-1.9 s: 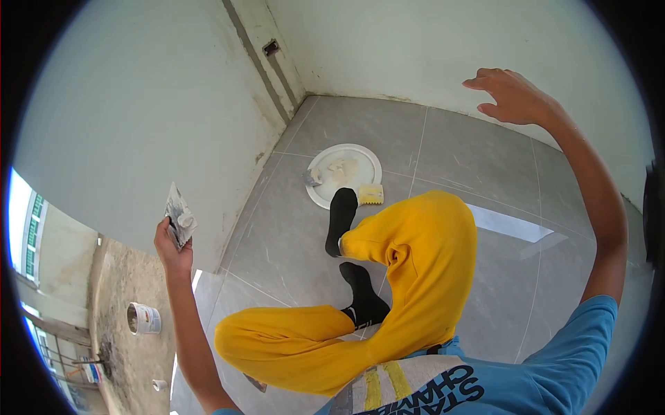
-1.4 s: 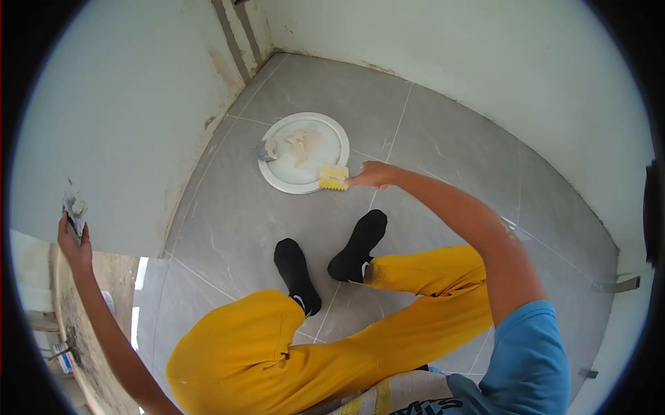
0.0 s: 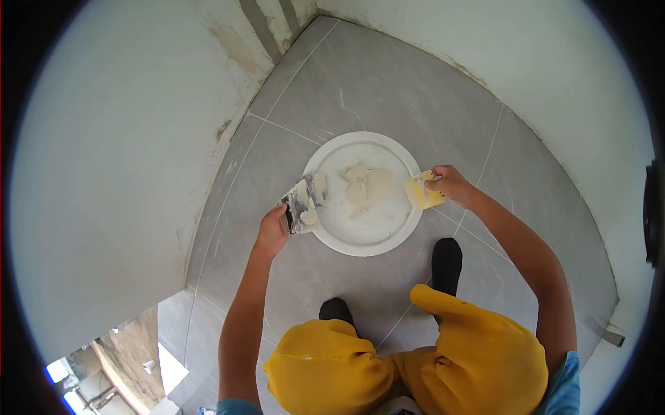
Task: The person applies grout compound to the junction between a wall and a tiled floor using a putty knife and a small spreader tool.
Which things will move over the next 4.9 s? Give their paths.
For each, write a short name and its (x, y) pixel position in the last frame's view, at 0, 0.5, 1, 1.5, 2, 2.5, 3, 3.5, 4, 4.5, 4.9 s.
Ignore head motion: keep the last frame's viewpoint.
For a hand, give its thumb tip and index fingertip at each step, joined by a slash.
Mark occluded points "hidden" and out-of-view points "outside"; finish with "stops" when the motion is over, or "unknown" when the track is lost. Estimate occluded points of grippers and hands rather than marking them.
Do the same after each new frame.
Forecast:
metal putty knife with dark grip: (300, 206) (364, 143) (456, 130) (427, 161) (325, 160) (311, 172) (281, 178) (237, 199) (270, 198) (256, 203) (240, 225)
yellow notched plastic spreader: (424, 190) (457, 202) (498, 232) (472, 215) (483, 189) (463, 150) (327, 158) (311, 186) (296, 169) (305, 171) (287, 144)
round white bucket lid: (363, 193) (418, 165) (478, 175) stops
left hand: (284, 203)/(297, 198) (354, 126)/(363, 131) (452, 117)/(451, 123) (427, 134)/(429, 148) (307, 146)/(325, 143) (293, 167)/(303, 163) (263, 185)/(270, 178) (240, 221)/(223, 217) (256, 208)/(261, 200) (241, 206)/(246, 198) (227, 232)/(229, 224)
right hand: (424, 183)/(424, 181) (470, 186)/(468, 187) (517, 220)/(515, 222) (484, 220)/(483, 218) (493, 212)/(490, 211) (459, 154)/(455, 147) (317, 155)/(290, 153) (292, 171)/(282, 174) (270, 162)/(248, 155) (276, 165)/(260, 172) (273, 139)/(261, 148)

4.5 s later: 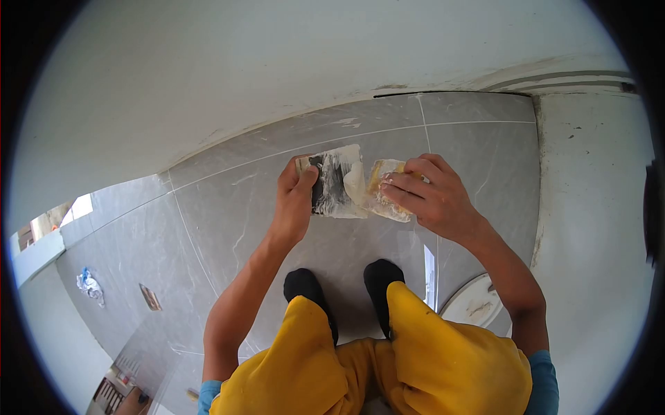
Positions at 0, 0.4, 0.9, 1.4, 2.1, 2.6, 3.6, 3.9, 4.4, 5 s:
metal putty knife with dark grip: (334, 184) (287, 176) (272, 190) (278, 193) (323, 201) (275, 185) (307, 195) (333, 208) (335, 197) (279, 194)
yellow notched plastic spreader: (393, 190) (393, 132) (389, 112) (388, 111) (389, 184) (409, 118) (428, 121) (370, 217) (389, 206) (448, 108)
left hand: (314, 168)/(324, 162) (266, 169)/(274, 158) (249, 186)/(257, 175) (254, 189)/(262, 178) (301, 186)/(312, 183) (250, 181)/(258, 170) (281, 188)/(290, 178) (316, 198)/(326, 199) (311, 184)/(318, 181) (256, 189)/(265, 182)
right hand: (406, 196)/(389, 189) (414, 146)/(396, 139) (400, 127)/(388, 110) (393, 124)/(384, 108) (411, 192)/(390, 184) (426, 139)/(409, 123) (444, 125)/(434, 116) (388, 221)/(370, 211) (414, 202)/(390, 203) (459, 125)/(450, 112)

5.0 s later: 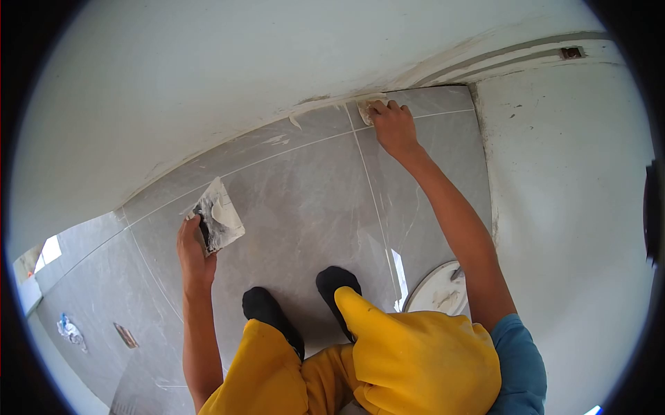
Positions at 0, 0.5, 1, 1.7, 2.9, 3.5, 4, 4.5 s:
metal putty knife with dark grip: (216, 218) (219, 223) (257, 221) (215, 218) (268, 234) (244, 213) (295, 225) (253, 242)
yellow notched plastic spreader: (372, 110) (307, 124) (279, 213) (358, 138) (386, 129) (343, 214) (322, 226) (426, 104)
left hand: (194, 216)/(202, 208) (196, 221)/(203, 218) (234, 217)/(245, 216) (193, 216)/(200, 211) (248, 229)/(256, 222) (221, 227)/(225, 210) (283, 248)/(282, 232) (227, 240)/(234, 229)
right hand: (385, 125)/(375, 113) (312, 134)/(304, 120) (297, 216)/(274, 206) (377, 152)/(361, 138) (403, 140)/(393, 131) (348, 226)/(344, 209) (332, 229)/(322, 219) (435, 118)/(429, 102)

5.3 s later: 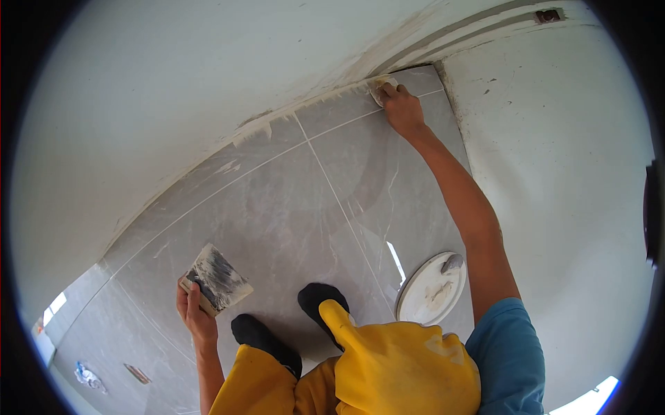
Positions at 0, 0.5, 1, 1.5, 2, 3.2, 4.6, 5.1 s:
metal putty knife with dark grip: (216, 280) (213, 279) (234, 276) (197, 273) (196, 274) (194, 271) (196, 277) (206, 275)
yellow notched plastic spreader: (382, 89) (398, 83) (235, 299) (278, 277) (271, 195) (402, 75) (194, 220) (400, 242)
left hand: (191, 284)/(197, 275) (189, 281)/(195, 272) (218, 277)/(227, 273) (184, 305)/(175, 278) (189, 293)/(183, 277) (175, 287)/(175, 272) (174, 280)/(179, 270) (190, 270)/(199, 263)
right hand: (391, 103)/(383, 95) (408, 97)/(401, 89) (267, 294)/(241, 287) (303, 262)/(291, 246) (287, 197)/(279, 183) (401, 88)/(397, 77) (212, 222)/(205, 219) (409, 237)/(402, 232)

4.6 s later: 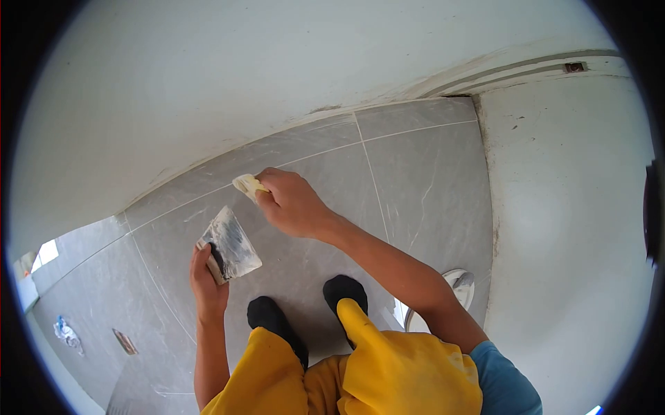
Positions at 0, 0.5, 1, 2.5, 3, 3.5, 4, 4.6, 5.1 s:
metal putty knife with dark grip: (229, 246) (240, 246) (291, 273) (227, 284) (227, 282) (229, 282) (269, 285) (273, 283) (236, 275)
yellow notched plastic spreader: (250, 187) (412, 242) hidden (441, 289) stops
left hand: (206, 244)/(213, 235) (226, 237)/(237, 233) (269, 255)/(280, 249) (207, 275)/(218, 265) (208, 276)/(218, 264) (211, 276)/(220, 264) (251, 272)/(265, 262) (249, 268)/(261, 260) (222, 265)/(230, 256)
right hand: (263, 194)/(255, 191) (432, 249)/(427, 242) (397, 270)/(388, 250) (337, 131)/(296, 124) (343, 122)/(302, 121) (414, 114)/(382, 102) (310, 302)/(268, 277) (320, 280)/(292, 277) (369, 128)/(381, 115)

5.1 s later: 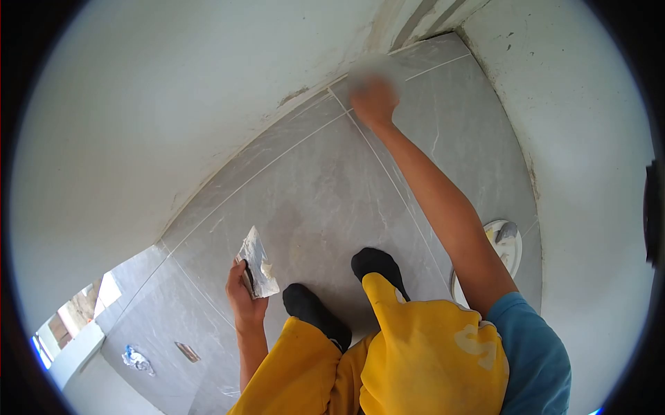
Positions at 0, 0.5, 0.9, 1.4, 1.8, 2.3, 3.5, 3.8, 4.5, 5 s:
metal putty knife with dark grip: (257, 266) (258, 270) (254, 273) (267, 258) (240, 270) (248, 276) (270, 247) (352, 204) (396, 160) (387, 142)
left hand: (242, 259)/(248, 250) (243, 268)/(249, 257) (240, 270)/(246, 259) (250, 252)/(258, 249) (234, 268)/(238, 264) (241, 274)/(245, 276) (258, 243)/(265, 246) (333, 187)/(348, 189) (380, 130)/(393, 130) (373, 117)/(386, 119)
right hand: (354, 93)/(364, 77) (316, 107)/(334, 85) (349, 86)/(364, 70) (296, 244)/(255, 225) (329, 120)/(299, 121) (293, 129)/(261, 137) (423, 90)/(404, 69) (409, 221)/(384, 174) (440, 186)/(425, 139) (445, 191)/(425, 151)

